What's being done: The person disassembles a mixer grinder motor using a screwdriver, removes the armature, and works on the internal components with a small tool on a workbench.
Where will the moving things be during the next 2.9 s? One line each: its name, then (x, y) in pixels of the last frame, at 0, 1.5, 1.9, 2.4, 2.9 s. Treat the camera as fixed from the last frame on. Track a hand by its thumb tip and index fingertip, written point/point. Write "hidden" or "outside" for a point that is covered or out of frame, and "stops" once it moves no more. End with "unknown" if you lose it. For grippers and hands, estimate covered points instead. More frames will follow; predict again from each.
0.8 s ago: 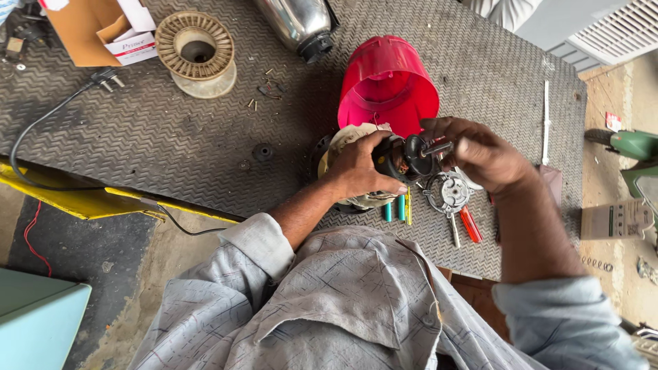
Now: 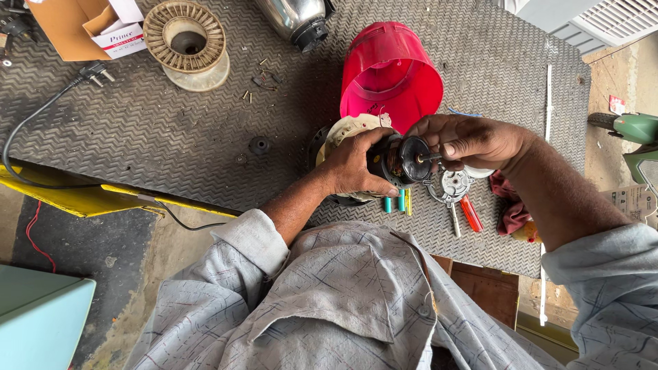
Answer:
black round motor cap: (414, 158) (414, 158) (414, 158) (413, 166) (468, 144)
right hand: (449, 150)/(411, 141) (481, 135)/(479, 127) (439, 135)/(438, 125) (403, 193)/(397, 147) (455, 154)/(455, 119)

